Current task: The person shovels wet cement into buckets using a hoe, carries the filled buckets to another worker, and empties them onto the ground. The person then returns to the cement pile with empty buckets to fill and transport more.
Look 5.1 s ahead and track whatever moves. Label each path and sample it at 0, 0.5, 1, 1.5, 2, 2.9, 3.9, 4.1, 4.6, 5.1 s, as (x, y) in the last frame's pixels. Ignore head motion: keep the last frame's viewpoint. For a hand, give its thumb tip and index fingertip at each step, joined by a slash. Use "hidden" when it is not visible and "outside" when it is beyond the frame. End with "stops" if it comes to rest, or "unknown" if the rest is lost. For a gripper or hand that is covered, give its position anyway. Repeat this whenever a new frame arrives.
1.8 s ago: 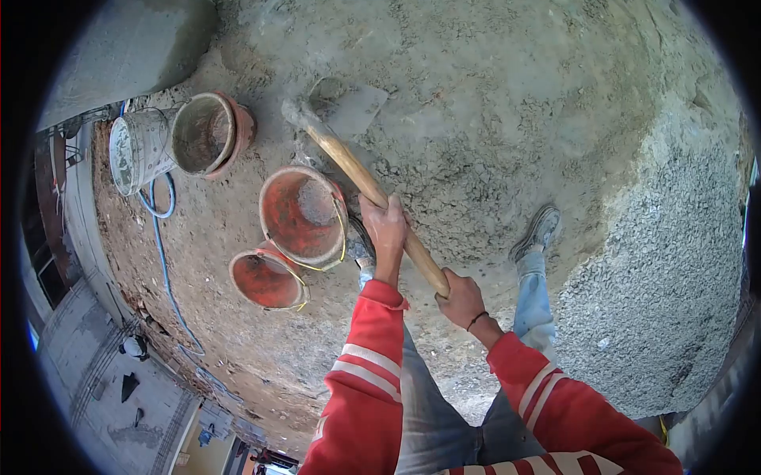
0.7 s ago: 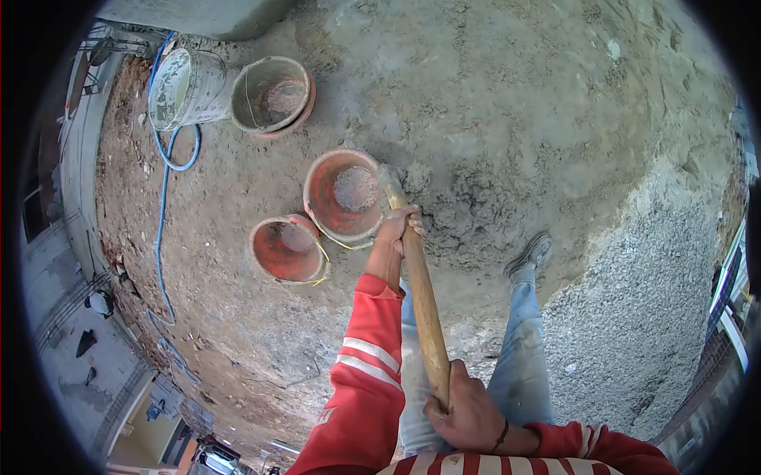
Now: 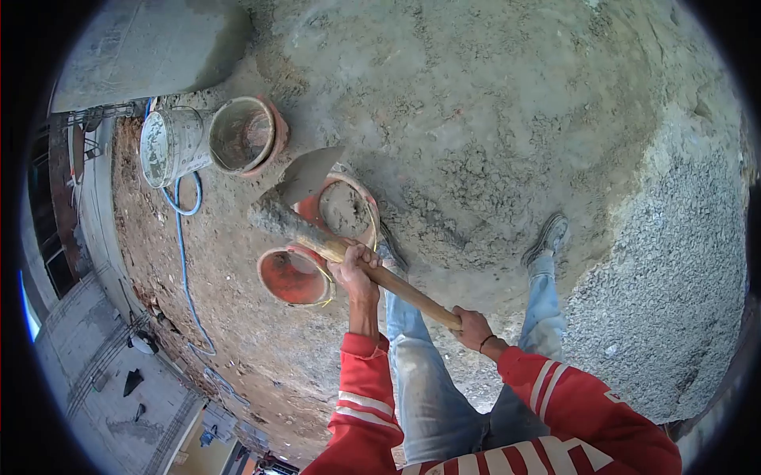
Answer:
wooden-handled hoe: (337, 251) (495, 212) (444, 249) (346, 272) (358, 174) (463, 244) (459, 253) (449, 249) (345, 264) (350, 280)
left hand: (359, 240)/(355, 242) (499, 217)/(499, 219) (448, 218)/(447, 222) (363, 265)/(357, 264) (373, 165)/(373, 167) (482, 253)/(474, 254) (468, 256)/(467, 260) (462, 249)/(462, 253) (369, 260)/(369, 262) (371, 270)/(366, 268)
right hand: (454, 323)/(457, 314) (509, 311)/(520, 306) (445, 360)/(468, 347) (467, 327)/(468, 315) (482, 275)/(483, 260) (515, 344)/(521, 329) (491, 330)/(502, 323) (469, 336)/(485, 329) (424, 437)/(439, 421) (460, 337)/(461, 325)

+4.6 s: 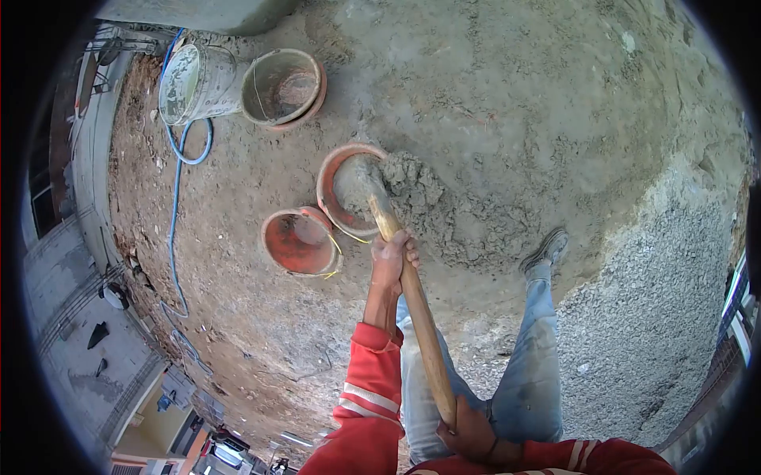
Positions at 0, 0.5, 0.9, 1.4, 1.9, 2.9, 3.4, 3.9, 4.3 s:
wooden-handled hoe: (391, 230) (380, 251) (552, 143) (541, 196) (509, 241) (572, 180) (486, 264) (556, 138) (486, 228)
left hand: (415, 230)/(413, 233) (414, 242)/(408, 238) (561, 149)/(557, 149) (534, 207)/(532, 211) (517, 263)/(511, 261) (560, 191)/(555, 191) (495, 280)/(487, 278) (551, 150)/(548, 152) (491, 247)/(485, 248)
right hand: (443, 415)/(458, 399) (467, 325)/(469, 313) (554, 278)/(561, 269) (529, 292)/(534, 286) (494, 346)/(500, 340) (550, 266)/(553, 262) (470, 358)/(476, 352) (543, 229)/(547, 223) (489, 329)/(494, 322)

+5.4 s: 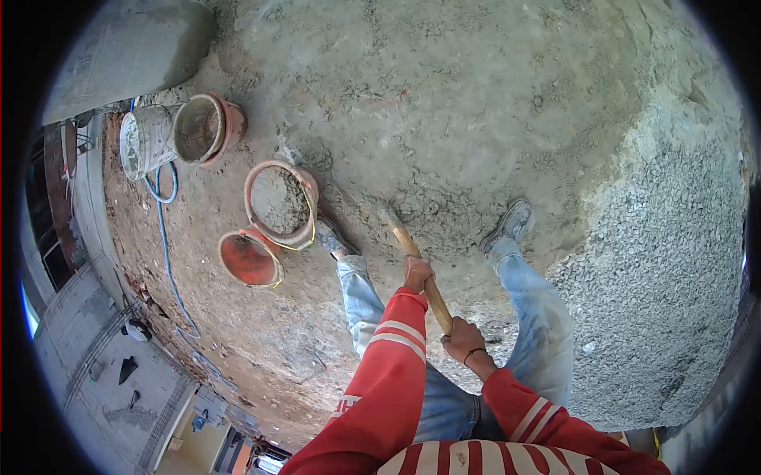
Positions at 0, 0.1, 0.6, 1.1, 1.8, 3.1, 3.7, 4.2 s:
wooden-handled hoe: (409, 246) (406, 245) (399, 256) (308, 312) (238, 298) (420, 204) (415, 274) (233, 312)
left hand: (427, 252)/(427, 260) (428, 252)/(428, 259) (423, 251)/(426, 256) (324, 268)/(330, 269) (232, 293)/(233, 294) (429, 211)/(424, 216) (436, 257)/(438, 261) (245, 299)/(246, 299)
right hand: (443, 332)/(453, 325) (444, 328)/(454, 321) (441, 328)/(446, 325) (312, 405)/(324, 396) (339, 295)/(334, 285) (446, 319)/(453, 309) (402, 363)/(422, 358) (328, 427)/(334, 411)

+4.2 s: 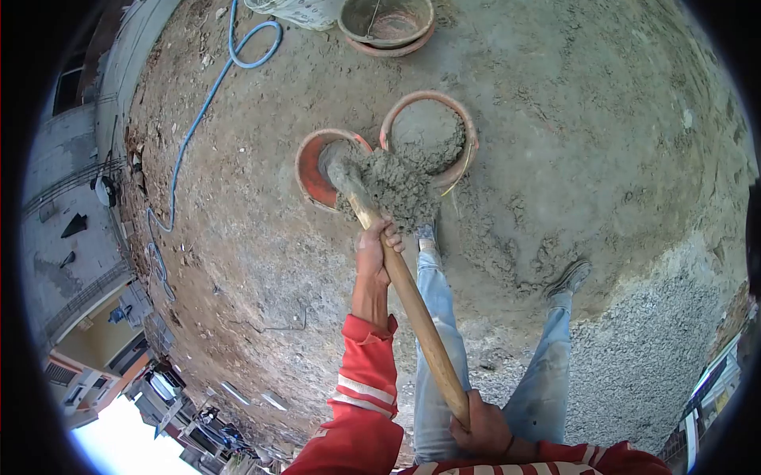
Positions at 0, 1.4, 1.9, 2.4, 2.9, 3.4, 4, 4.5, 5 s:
wooden-handled hoe: (373, 223) (630, 239) (543, 273) (527, 278) (395, 221) (352, 230) (527, 218) (567, 187) (549, 175)
orange bucket with yellow handle: (429, 137) (429, 137) (429, 137) (429, 137) (429, 137) (429, 137) (429, 137) (432, 139) (383, 207)
left hand: (394, 215)/(393, 216) (620, 244)/(616, 242) (536, 275)/(530, 270) (523, 274)/(522, 277) (424, 227)/(417, 228) (384, 212)/(378, 216) (515, 205)/(513, 217) (414, 177)/(422, 179) (340, 248)/(338, 260)
right hand: (456, 410)/(468, 391) (595, 304)/(603, 303) (529, 347)/(531, 345) (508, 348)/(517, 351) (453, 403)/(466, 387) (462, 290)/(467, 281) (539, 336)/(545, 337) (564, 243)/(573, 243) (563, 234)/(570, 236)

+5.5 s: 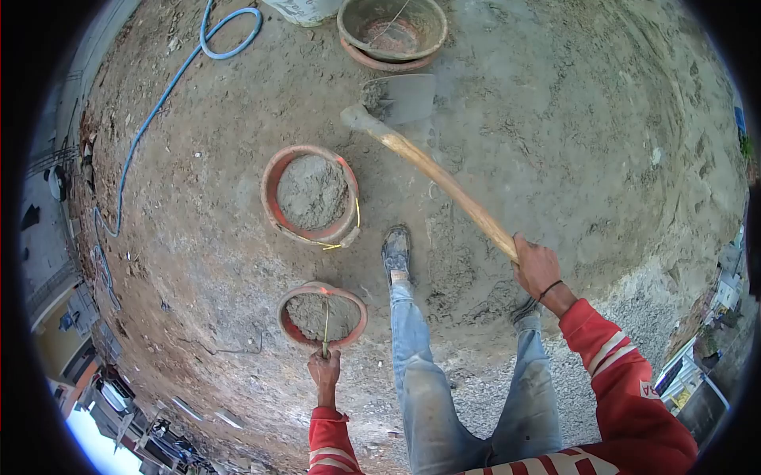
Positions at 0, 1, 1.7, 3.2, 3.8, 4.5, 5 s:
wooden-handled hoe: (426, 165) (458, 270) (444, 196) (473, 277) (434, 298) (328, 275) (475, 224)
orange bucket with yellow handle: (322, 316) (307, 312) stops
left hand: (336, 348)/(329, 354) (482, 270)/(475, 279) (453, 200)/(452, 207) (477, 288)/(468, 288) (440, 259)/(441, 267) (356, 269)/(355, 271) (478, 225)/(475, 226)
right hand: (517, 256)/(519, 241) (511, 350)/(515, 338) (476, 289)/(480, 276) (491, 365)/(494, 357) (430, 392)/(451, 382) (435, 317)/(438, 306) (501, 321)/(504, 312)

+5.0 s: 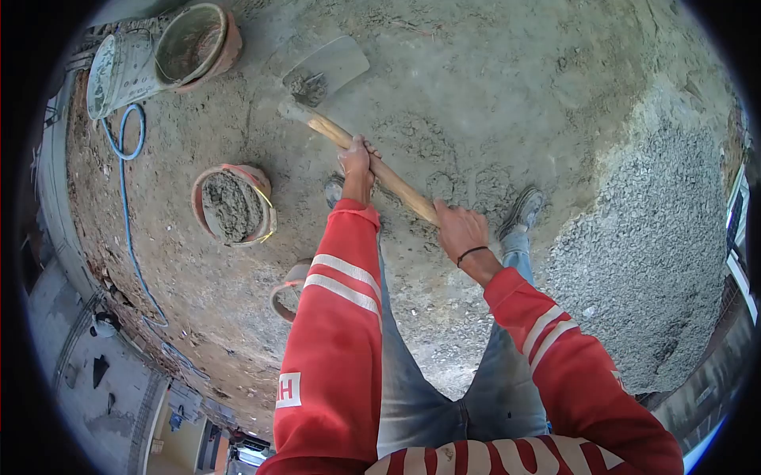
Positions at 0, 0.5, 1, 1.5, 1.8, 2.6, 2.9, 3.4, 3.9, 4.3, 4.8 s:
wooden-handled hoe: (342, 139) (443, 239) (520, 184) (441, 233) (465, 128) (421, 266) (323, 338) (319, 347) (327, 317) (387, 249) (448, 265)
left hand: (361, 135)/(359, 138) (457, 251)/(450, 250) (520, 206)/(512, 195) (453, 255)/(443, 247) (467, 150)/(453, 145) (440, 246)/(444, 250) (320, 286)/(326, 288) (305, 347)/(304, 346) (329, 310)/(328, 310) (399, 235)/(401, 237) (457, 247)/(458, 248)
right hand: (448, 229)/(446, 216) (474, 344)/(479, 334) (478, 281)/(483, 274) (434, 342)/(437, 336) (473, 269)/(476, 258) (435, 359)/(450, 354) (378, 444)/(385, 430) (415, 297)/(412, 294) (478, 333)/(472, 322) (483, 285)/(480, 279) (491, 330)/(502, 329)

